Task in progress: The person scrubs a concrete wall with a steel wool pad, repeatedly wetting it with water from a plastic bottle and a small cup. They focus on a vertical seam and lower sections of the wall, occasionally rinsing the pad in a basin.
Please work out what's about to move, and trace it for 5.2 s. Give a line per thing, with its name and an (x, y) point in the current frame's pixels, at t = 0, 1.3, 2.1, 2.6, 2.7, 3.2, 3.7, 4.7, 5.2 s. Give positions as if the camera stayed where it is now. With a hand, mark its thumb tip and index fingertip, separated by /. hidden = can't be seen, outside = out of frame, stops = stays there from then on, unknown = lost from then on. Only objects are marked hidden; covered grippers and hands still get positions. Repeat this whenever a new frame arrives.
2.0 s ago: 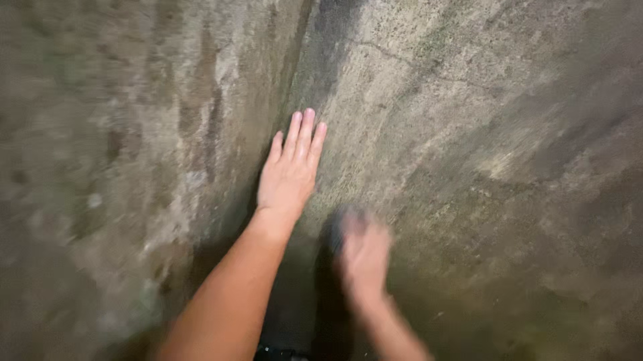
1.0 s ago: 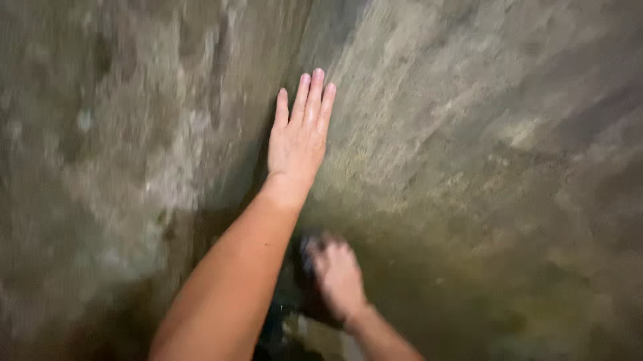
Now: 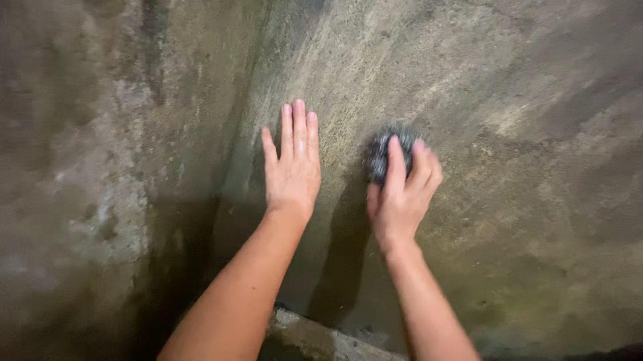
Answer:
steel wool pad: (393, 155) (407, 196) (410, 185) (358, 262) (400, 217) (351, 278) (427, 210) (368, 281) (437, 224)
left hand: (305, 155)/(310, 112) (328, 176)/(349, 131) (342, 175)/(353, 131) (350, 179)/(358, 133) (352, 174)/(356, 132) (365, 201)/(357, 137) (372, 182)/(404, 142) (375, 183)/(405, 146) (381, 187)/(394, 146)
right hand: (381, 188)/(389, 156) (392, 229)/(403, 196) (391, 218)/(408, 182) (366, 284)/(361, 252) (393, 249)/(398, 213) (354, 290)/(351, 267) (411, 235)/(426, 204) (372, 299)/(369, 270) (419, 248)/(436, 221)

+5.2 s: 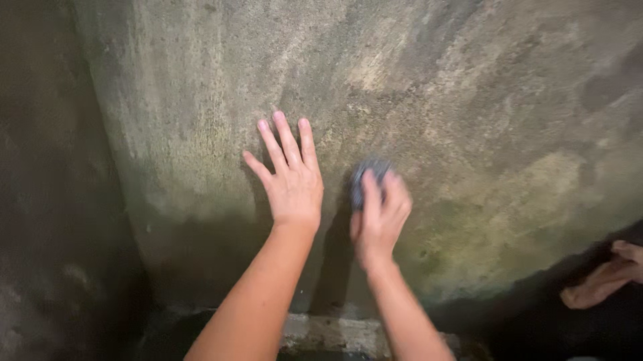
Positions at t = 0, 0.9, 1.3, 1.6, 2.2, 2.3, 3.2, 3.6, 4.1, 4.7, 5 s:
steel wool pad: (372, 185) (345, 243) (359, 194) (333, 219) (366, 204) (354, 232) (368, 257) (437, 188) (413, 243) (394, 280) (432, 293)
left hand: (304, 164)/(300, 117) (297, 167)/(309, 120) (288, 169)/(315, 124) (285, 171)/(316, 126) (314, 179)/(332, 140) (314, 179)/(334, 141) (352, 181)/(370, 138) (371, 172)/(395, 132) (368, 179)/(397, 136) (372, 180)/(399, 139) (405, 241)/(436, 207)
right hand: (363, 213)/(368, 182) (348, 257)/(341, 235) (358, 224)/(354, 190) (339, 240)/(328, 215) (362, 234)/(363, 203) (356, 252)/(353, 224) (369, 274)/(367, 245) (419, 219)/(443, 185) (412, 268)/(418, 234) (395, 307)/(398, 270) (429, 322)/(442, 284)

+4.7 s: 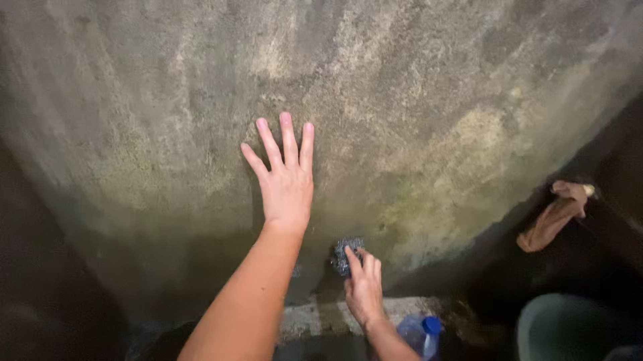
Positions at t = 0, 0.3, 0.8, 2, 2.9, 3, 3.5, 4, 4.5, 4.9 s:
steel wool pad: (348, 258) (381, 263) (460, 268) (499, 345) (480, 351) (482, 351) (474, 347) (456, 338) (462, 312) (455, 284)
grey plastic water dipper: hidden outside outside outside (587, 355) (587, 355) (624, 348) (613, 315) (627, 323) outside
left hand: (294, 166)/(307, 120) (338, 220)/(358, 181) (398, 282)/(411, 236) (509, 334)/(498, 332) (486, 338)/(477, 338) (487, 338)/(479, 338) (488, 335)/(480, 337) (462, 323)/(449, 317) (467, 312)/(455, 295) (461, 282)/(437, 260)
right hand: (353, 284)/(349, 248) (382, 291)/(387, 252) (455, 296)/(464, 258) outside/(611, 349) outside outside outside (559, 338)/(576, 331) (571, 360)/(592, 353) outside

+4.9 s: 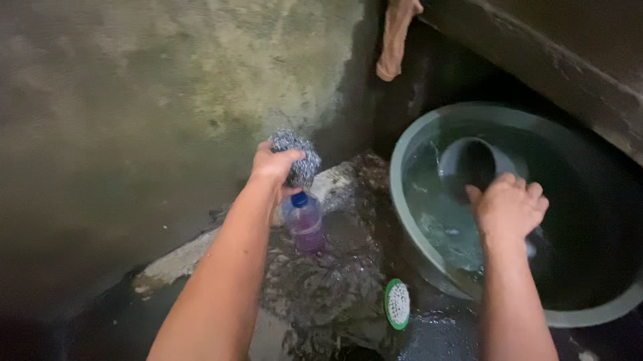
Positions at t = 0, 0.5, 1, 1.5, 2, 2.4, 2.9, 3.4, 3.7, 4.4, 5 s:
steel wool pad: (296, 159) (281, 157) (338, 174) (329, 189) (306, 215) (283, 202) (248, 240) (248, 240) (248, 240) (259, 231) (253, 210)
clear plastic bottle of purple liquid: (304, 223) (304, 223) (305, 216) (294, 216) (244, 235) (227, 234) (232, 232) (231, 243) (227, 247) (233, 247) (230, 260)
blue bottle cap: (298, 199) (298, 199) (303, 198) (291, 196) (238, 209) (219, 208) (227, 200) (246, 184) hidden hidden (301, 226)
left hand: (304, 154)/(283, 142) (275, 151)/(262, 145) (321, 228)/(287, 184) (311, 217)/(285, 188) (258, 231)/(230, 207) (246, 230)/(209, 206) (258, 234)/(220, 202) (245, 242)/(218, 208) (246, 246)/(209, 213) (256, 250)/(212, 232) (246, 258)/(219, 230)
right hand: (459, 191)/(495, 180) (281, 168)/(286, 133) (337, 179)/(345, 162) (329, 190)/(336, 177) (313, 209)/(313, 207) (283, 193)/(294, 189) (217, 206)/(233, 193) (248, 192)/(244, 184) (288, 220)/(293, 210) (290, 259)/(278, 226) (289, 222)/(296, 201)

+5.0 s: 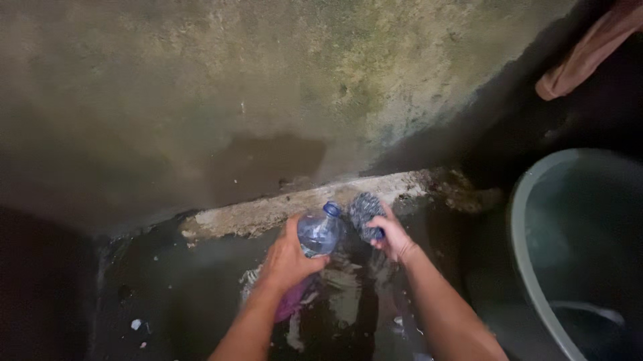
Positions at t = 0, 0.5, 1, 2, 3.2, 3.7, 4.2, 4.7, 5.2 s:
steel wool pad: (367, 215) (368, 232) (375, 243) (381, 249) (386, 253) (384, 253) (384, 252) (399, 238) (480, 222)
clear plastic bottle of purple liquid: (306, 255) (277, 277) (265, 285) (258, 288) (255, 288) (254, 288) (255, 288) (300, 261) (363, 231)
blue bottle cap: (379, 234) (378, 245) (378, 251) (375, 254) (374, 255) (374, 255) (371, 254) (388, 241) (446, 236)
left hand: (325, 258)/(299, 213) (310, 283)/(295, 233) (314, 288)/(300, 238) (319, 286)/(303, 237) (322, 291)/(308, 237) (323, 292)/(308, 240) (325, 292)/(309, 238) (337, 276)/(317, 229) (394, 250)/(358, 203)
right hand: (369, 226)/(374, 200) (368, 236)/(369, 208) (365, 243)/(363, 215) (363, 245)/(360, 218) (363, 247)/(361, 218) (363, 248)/(360, 219) (362, 247)/(360, 220) (377, 227)/(379, 228) (446, 216)/(422, 206)

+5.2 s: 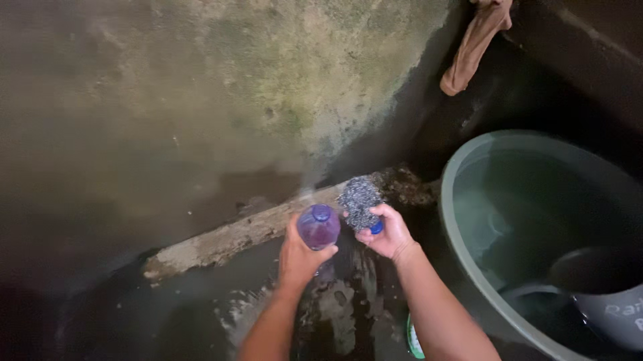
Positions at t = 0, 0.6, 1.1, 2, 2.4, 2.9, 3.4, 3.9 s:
steel wool pad: (361, 203) (363, 169) (207, 200) (287, 219) (302, 220) stops
clear plastic bottle of purple liquid: (315, 239) (331, 237) stops
blue bottle cap: (377, 227) (375, 197) (214, 228) (336, 195) (323, 212) (321, 216) stops
left hand: (335, 249)/(297, 212) (319, 247)/(295, 203) (178, 184)/(208, 179) (272, 198)/(291, 201) (287, 201)/(306, 204) (286, 200)/(305, 205) (287, 200)/(306, 205) (293, 199)/(304, 203)
right hand: (372, 209)/(353, 204) (377, 177)/(351, 166) (222, 195)/(221, 188) (345, 196)/(345, 183) (338, 210)/(334, 194) (339, 220)/(327, 200) stops

